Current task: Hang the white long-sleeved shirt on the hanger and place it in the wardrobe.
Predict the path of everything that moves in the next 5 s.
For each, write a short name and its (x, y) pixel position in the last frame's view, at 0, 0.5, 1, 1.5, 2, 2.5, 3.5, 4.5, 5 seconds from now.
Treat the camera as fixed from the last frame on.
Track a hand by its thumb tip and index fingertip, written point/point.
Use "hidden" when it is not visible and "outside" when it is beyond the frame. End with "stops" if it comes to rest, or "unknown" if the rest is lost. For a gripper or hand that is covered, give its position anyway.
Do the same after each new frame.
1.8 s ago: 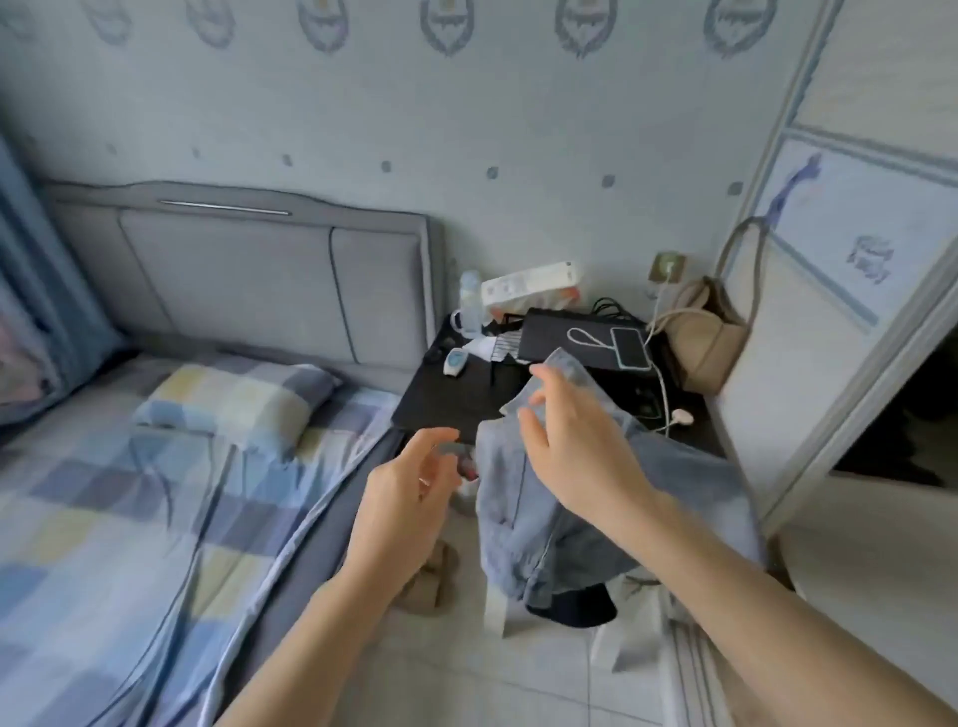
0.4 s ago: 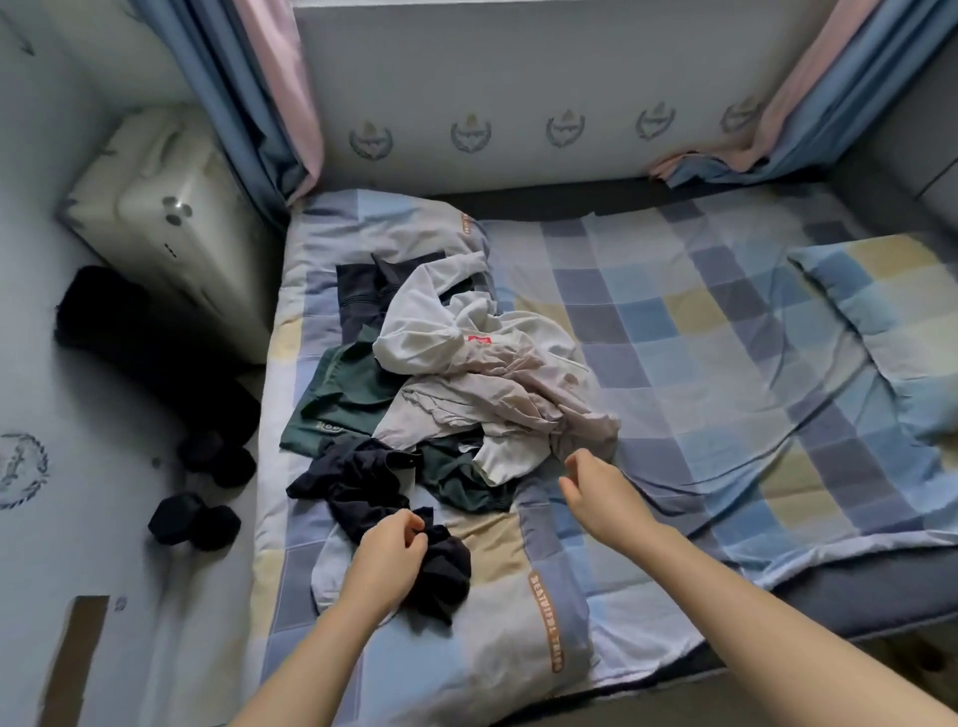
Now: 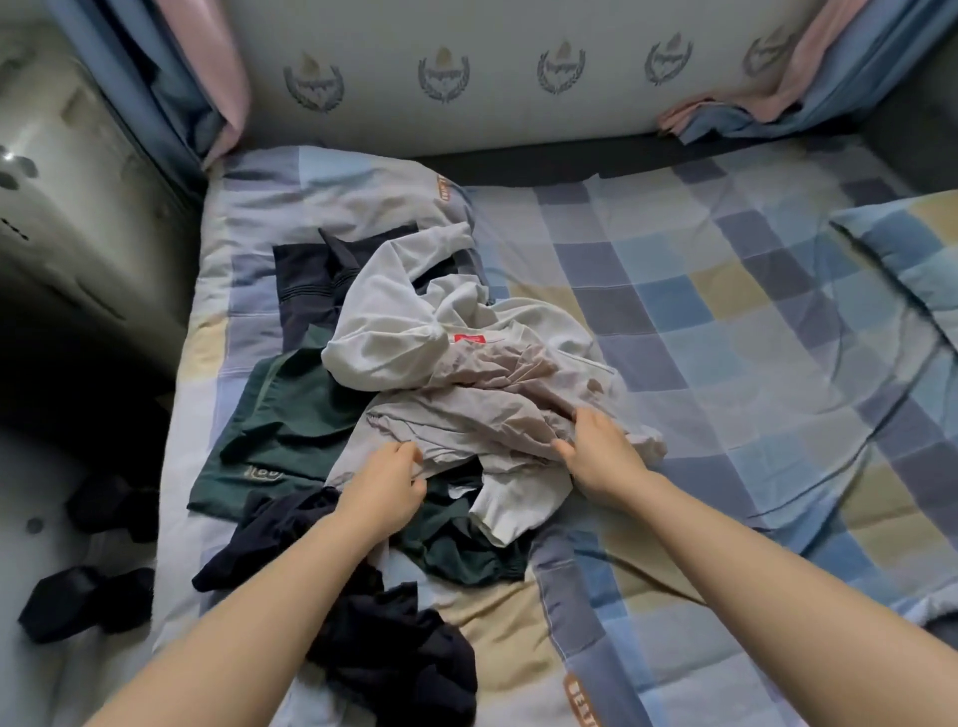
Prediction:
white long-sleeved shirt: (442, 322) (454, 319) (470, 326) (597, 355) hidden hidden hidden hidden hidden
crumpled beige garment: (479, 412) (468, 411) (496, 497) (520, 598) (520, 598) (520, 598) hidden hidden hidden
left hand: (420, 474)/(417, 455) (423, 364)/(429, 305) (425, 354)/(442, 348) (624, 252)/(627, 275) unknown
right hand: (554, 438)/(577, 422) (504, 414)/(521, 363) (453, 551)/(464, 544) (619, 479)/(603, 424) unknown

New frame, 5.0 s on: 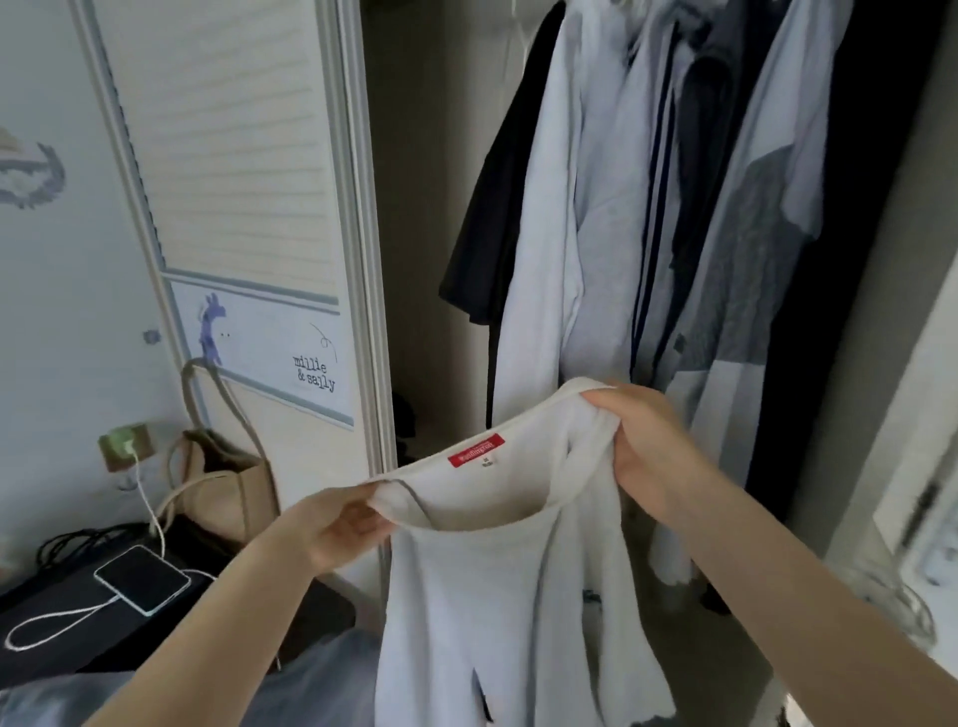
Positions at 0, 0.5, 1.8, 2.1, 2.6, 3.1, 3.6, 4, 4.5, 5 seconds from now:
white long-sleeved shirt: (509, 600) (461, 421) (344, 291) (348, 289) (360, 315) (395, 381) (410, 408) (428, 424) (471, 383) (438, 367)
white wire hanger: hidden (516, 38) (482, 62) (482, 63) (430, 58) (500, 152) (572, 243) (562, 250) (533, 242) (505, 212)
left hand: (380, 495)/(389, 490) (337, 287)/(351, 303) (348, 171)/(348, 199) (348, 171)/(349, 196) (348, 169)/(349, 196) (389, 201)/(379, 224) (409, 231)/(390, 250) (429, 219)/(416, 242) (494, 183)/(470, 226) (456, 161)/(449, 193)
right hand: (579, 398)/(571, 396) (539, 283)/(543, 295) (510, 48)/(521, 25) (504, 69)/(510, 62) (456, 15)/(453, 44) (587, 134)/(580, 159) (697, 240)/(694, 267) (690, 246)/(691, 275) (631, 270)/(626, 298) (526, 336)/(494, 343)

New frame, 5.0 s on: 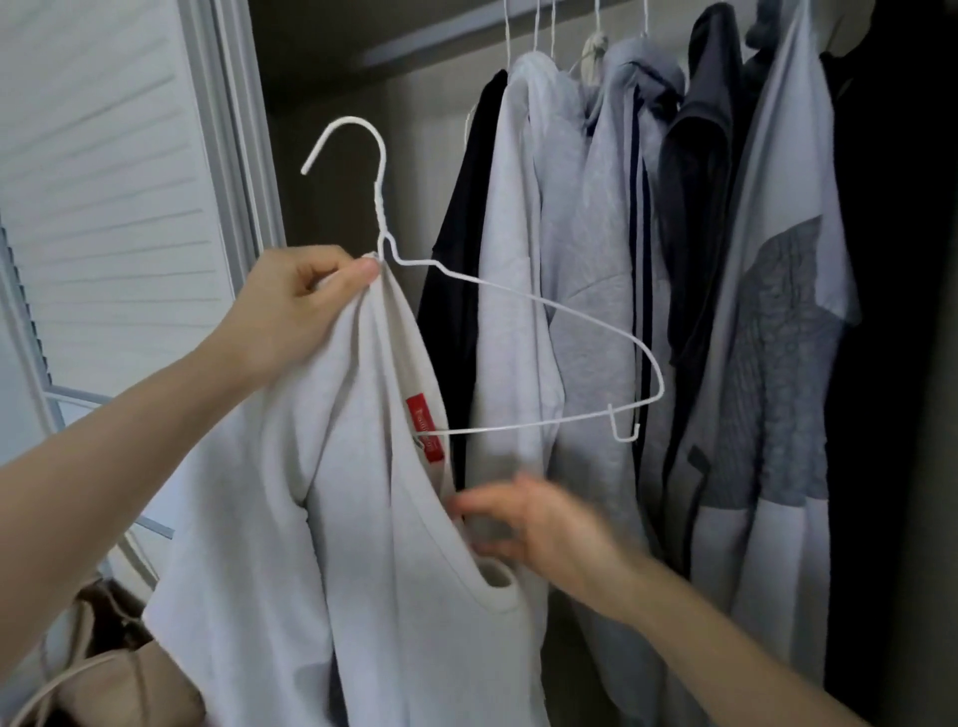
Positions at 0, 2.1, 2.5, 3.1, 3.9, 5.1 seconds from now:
white long-sleeved shirt: (367, 555) (520, 401) (482, 312) (335, 289) (376, 321) (389, 404)
white wire hanger: (442, 337) (477, 150) (436, 45) outside (402, 82) hidden
left hand: (375, 258)/(373, 298) (337, 208)/(340, 246) (398, 161)/(411, 164) (361, 225)/(351, 182) (387, 300)/(348, 232) (200, 718)/(208, 669)

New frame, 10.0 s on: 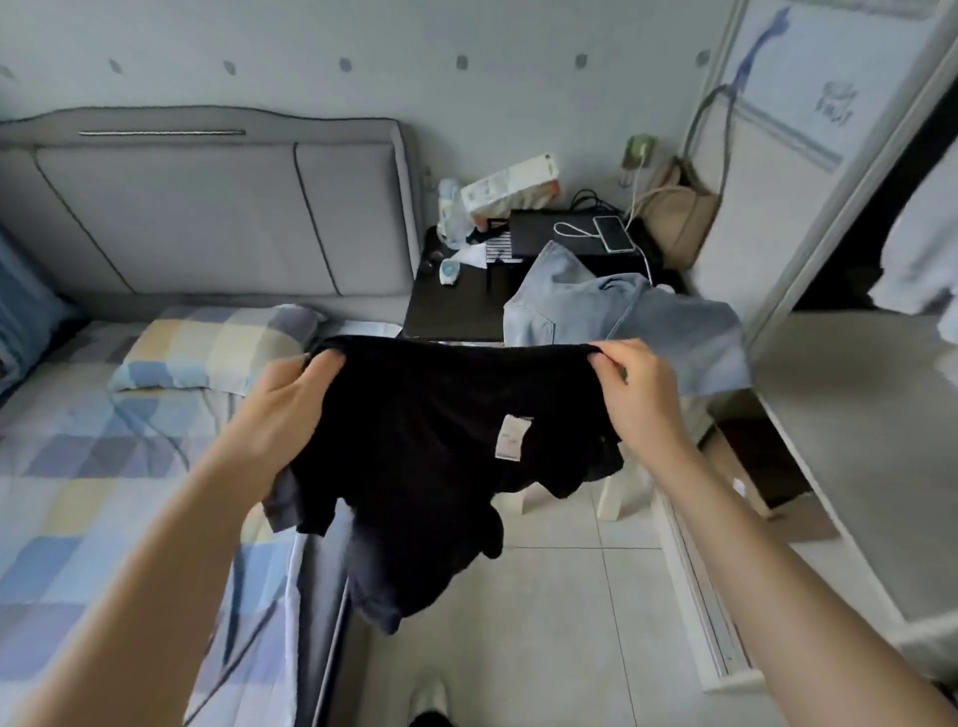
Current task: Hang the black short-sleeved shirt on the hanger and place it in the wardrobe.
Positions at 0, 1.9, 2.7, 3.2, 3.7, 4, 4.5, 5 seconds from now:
black short-sleeved shirt: (434, 442) (674, 151) outside outside outside outside outside outside
left hand: (337, 345)/(346, 392) (687, 55)/(695, 42) (955, 100)/outside outside outside outside outside/(953, 81) outside
right hand: (599, 352)/(588, 347) (777, 248)/(759, 235) outside outside outside outside outside outside

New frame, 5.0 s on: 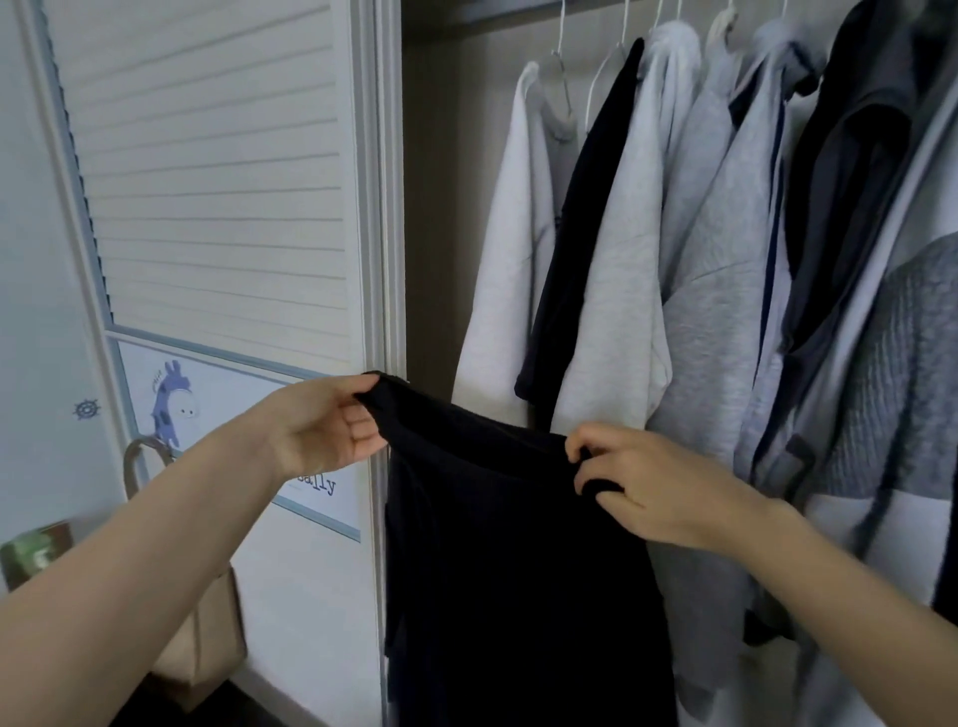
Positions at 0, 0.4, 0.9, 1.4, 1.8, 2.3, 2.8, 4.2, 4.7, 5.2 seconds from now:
black short-sleeved shirt: (516, 585) (408, 487) (369, 367) (413, 361) (451, 367) (454, 394) (492, 412) (553, 677) outside outside
white wire hanger: (603, 75) (603, 75) (596, 20) (597, 95) (608, 45) (663, 68) (776, 182) (628, 542) (567, 675) (571, 699)
left hand: (387, 387)/(395, 391) (383, 274)/(390, 289) (410, 159)/(404, 193) (413, 178)/(415, 220) (484, 194)/(487, 217) (506, 208)/(494, 241) (505, 186)/(499, 206) (564, 457)/(566, 475) (522, 605)/(500, 643) (529, 632)/(529, 644)
right hand: (596, 487)/(582, 503) (512, 401)/(509, 422) (545, 33)/(550, 22) (588, 89)/(588, 91) (633, 35)/(617, 30) (747, 79)/(742, 80) outside (779, 584)/(692, 544) outside outside

